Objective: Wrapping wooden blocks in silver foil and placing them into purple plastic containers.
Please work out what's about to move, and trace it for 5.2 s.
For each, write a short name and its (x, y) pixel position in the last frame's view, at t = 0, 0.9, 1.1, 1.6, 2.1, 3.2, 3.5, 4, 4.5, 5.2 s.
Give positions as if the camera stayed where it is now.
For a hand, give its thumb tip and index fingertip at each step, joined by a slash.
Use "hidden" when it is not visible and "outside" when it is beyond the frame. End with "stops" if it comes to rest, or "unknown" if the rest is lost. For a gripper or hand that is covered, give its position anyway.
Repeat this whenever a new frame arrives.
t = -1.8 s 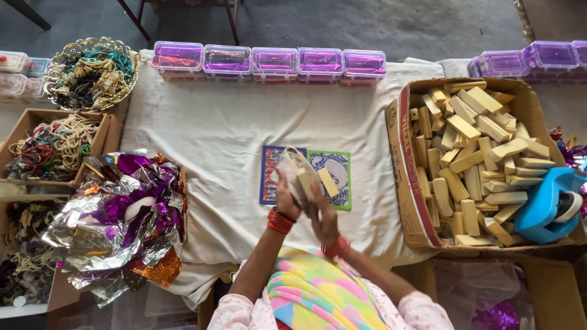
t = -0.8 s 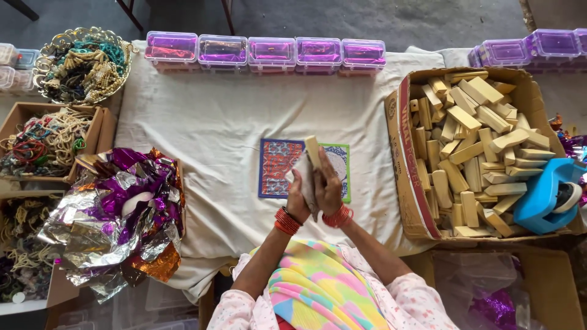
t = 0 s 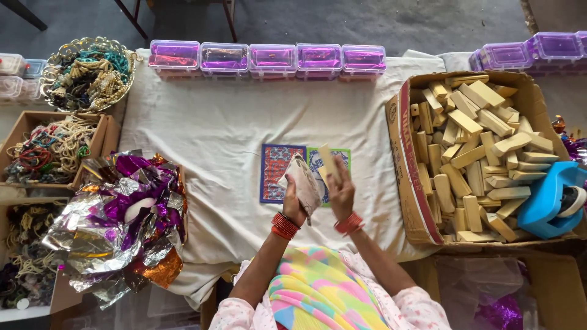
folded whitish sandpaper: (304, 182) (302, 175) (314, 183) (311, 184) (305, 182) (298, 167) (320, 191) (310, 184) (303, 176) (298, 175)
pale wooden block: (329, 163) (316, 169) (327, 150) (323, 152) (318, 164) (307, 187) (332, 156) (322, 165) (314, 176) (307, 182)
left hand: (288, 173)/(311, 168) (291, 169)/(313, 164) (304, 175)/(325, 168) (298, 174)/(320, 167) (291, 171)/(315, 168) (286, 167)/(308, 162) (307, 180)/(329, 174) (298, 176)/(321, 171) (291, 172)/(313, 167) (287, 172)/(310, 168)
right hand: (331, 176)/(338, 158) (321, 189)/(324, 170) (330, 172)/(333, 150) (323, 175)/(328, 154) (320, 181)/(329, 160) (314, 201)/(315, 181) (333, 172)/(338, 150) (324, 182)/(328, 161) (317, 193)/(321, 173) (314, 197)/(316, 179)

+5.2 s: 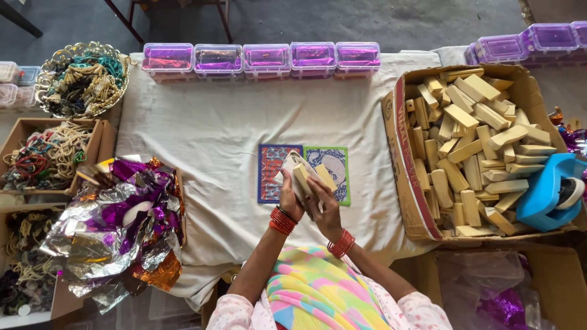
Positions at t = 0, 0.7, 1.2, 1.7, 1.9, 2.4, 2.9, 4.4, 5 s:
folded whitish sandpaper: (294, 172) (294, 168) (291, 167) (322, 192) (306, 187) (293, 171) (295, 170) (302, 182) (309, 185)
pale wooden block: (303, 180) (306, 185) (307, 191) (349, 147) (340, 152) (304, 186) (308, 182) (312, 166) (318, 162)
left hand: (283, 170)/(307, 165) (281, 169)/(302, 162) (278, 167)/(300, 160) (307, 183)/(329, 177) (289, 177)/(313, 172) (281, 171)/(305, 164) (286, 172)/(309, 165) (287, 176)/(311, 170) (297, 179)/(318, 172)
right hand: (310, 195)/(312, 176) (311, 199)/(316, 176) (310, 203)/(316, 182) (350, 151)/(356, 136) (352, 153)/(346, 141) (312, 202)/(309, 184) (318, 199)/(317, 181) (317, 186)/(316, 168) (320, 182)/(322, 162)

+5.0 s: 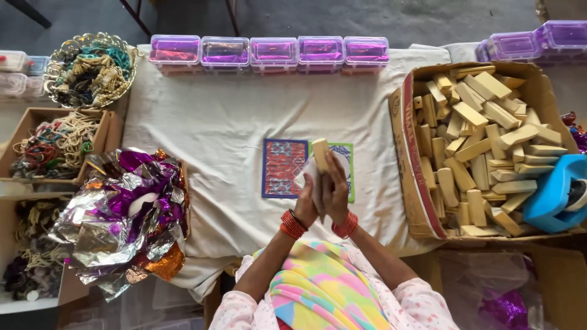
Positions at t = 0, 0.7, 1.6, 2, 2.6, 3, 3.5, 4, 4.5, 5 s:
folded whitish sandpaper: (313, 181) (306, 178) (315, 175) (293, 159) (295, 162) (316, 179) (321, 186) (314, 177) (304, 162) (301, 158)
pale wooden block: (322, 157) (320, 162) (329, 162) (306, 183) (307, 188) (327, 157) (330, 150) (325, 151) (318, 169) (310, 181)
left hand: (301, 173)/(322, 168) (301, 177)/(320, 171) (307, 175)/(323, 169) (282, 163)/(302, 157) (283, 165)/(304, 158) (301, 168)/(327, 165) (314, 175)/(331, 167) (307, 169)/(326, 163) (298, 163)/(318, 160) (288, 156)/(311, 152)
right hand: (324, 177)/(326, 157) (325, 183)/(328, 163) (330, 181)/(336, 161) (313, 197)/(318, 176) (314, 200)/(319, 179) (332, 174)/(338, 156) (333, 171)/(338, 148) (327, 172)/(334, 151) (320, 188)/(324, 169) (315, 197)/(319, 178)

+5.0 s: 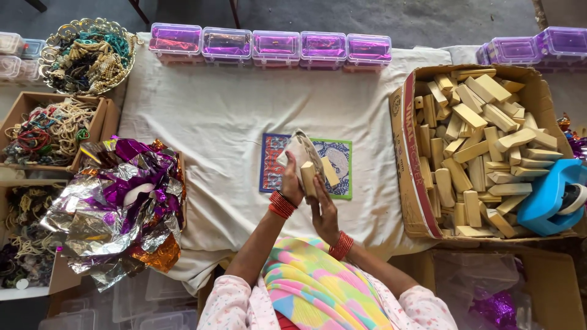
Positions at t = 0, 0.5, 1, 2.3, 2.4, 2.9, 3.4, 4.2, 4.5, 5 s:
folded whitish sandpaper: (301, 156) (301, 155) (312, 173) (296, 155) (302, 165) (303, 161) (300, 158) (311, 170) (313, 172) (324, 178)
pale wooden block: (309, 180) (310, 176) (347, 151) (310, 180) (316, 170) (316, 175) (312, 179) (322, 171) (321, 165) (334, 152)
left hand: (288, 153)/(311, 150) (289, 154)/(313, 153) (299, 160)/(323, 157) (285, 156)/(308, 150) (294, 163)/(315, 157) (295, 161)/(316, 157) (295, 157)/(316, 154) (305, 166)/(325, 162) (306, 164)/(326, 159) (318, 172)/(337, 167)
right hand: (314, 196)/(318, 176) (314, 192)/(318, 172) (343, 164)/(355, 144) (317, 196)/(317, 177) (321, 189)/(323, 169) (321, 191)/(328, 171) (320, 194)/(325, 175) (326, 182)/(325, 167) (330, 177)/(330, 159) (338, 168)/(341, 147)

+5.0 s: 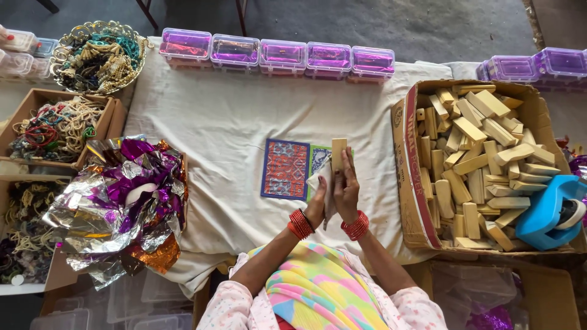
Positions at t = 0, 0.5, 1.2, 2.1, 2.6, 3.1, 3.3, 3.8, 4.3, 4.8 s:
folded whitish sandpaper: (324, 183) (320, 185) (325, 189) (300, 203) (301, 198) (302, 184) (300, 176) (294, 203) (300, 204) (306, 197)
pale wooden block: (338, 155) (336, 161) (340, 158) (353, 180) (374, 179) stops
pale wooden block: (332, 178) (332, 178) (332, 178) (332, 178) (331, 174) (317, 177) (319, 181) (310, 194) (318, 187) (320, 180)
left hand: (319, 177)/(337, 174) (315, 176)/(334, 173) (319, 178)/(338, 175) (284, 185)/(304, 183) (285, 181)/(304, 178) (290, 174)/(312, 172) (291, 171)/(313, 169) (288, 192)/(308, 187) (294, 188)/(313, 184) (295, 180)/(317, 178)
right hand: (339, 174)/(343, 153) (336, 178)/(341, 157) (339, 177)/(344, 155) (352, 186)/(361, 171) (326, 184)/(327, 166) (320, 189)/(321, 170) (319, 196)/(323, 176) (310, 208)/(312, 190) (312, 199)/(320, 179) (318, 188)/(324, 169)

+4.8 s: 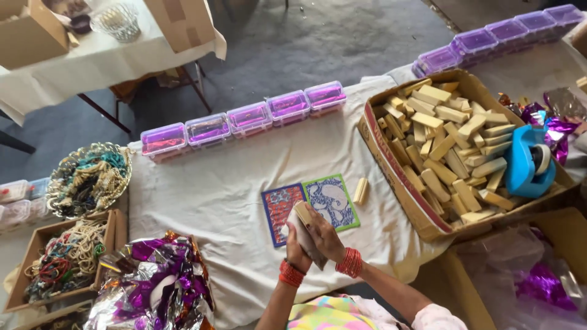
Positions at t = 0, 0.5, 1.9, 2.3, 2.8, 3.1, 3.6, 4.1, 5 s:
folded whitish sandpaper: (303, 235) (318, 233) (332, 228) (295, 207) (301, 213) (315, 222) (310, 214) (325, 218) (296, 198)
pale wooden block: (304, 215) (229, 148) (335, 175) (309, 214) (314, 207) (322, 203) (323, 206) (385, 101) (310, 210)
left hand: (287, 223)/(306, 213) (291, 223)/(310, 212) (315, 214)/(331, 208) (279, 208)/(297, 196) (294, 211)/(310, 200) (308, 216)/(322, 206) (300, 208)/(318, 201) (304, 204)/(318, 198) (285, 201)/(302, 189)
right hand: (309, 223)/(307, 203) (236, 148)/(230, 130) (334, 183)/(338, 165) (314, 229)/(310, 211) (321, 221)/(315, 205) (327, 218)/(321, 202) (326, 220)/(322, 205) (378, 118)/(390, 98) (318, 219)/(316, 199)

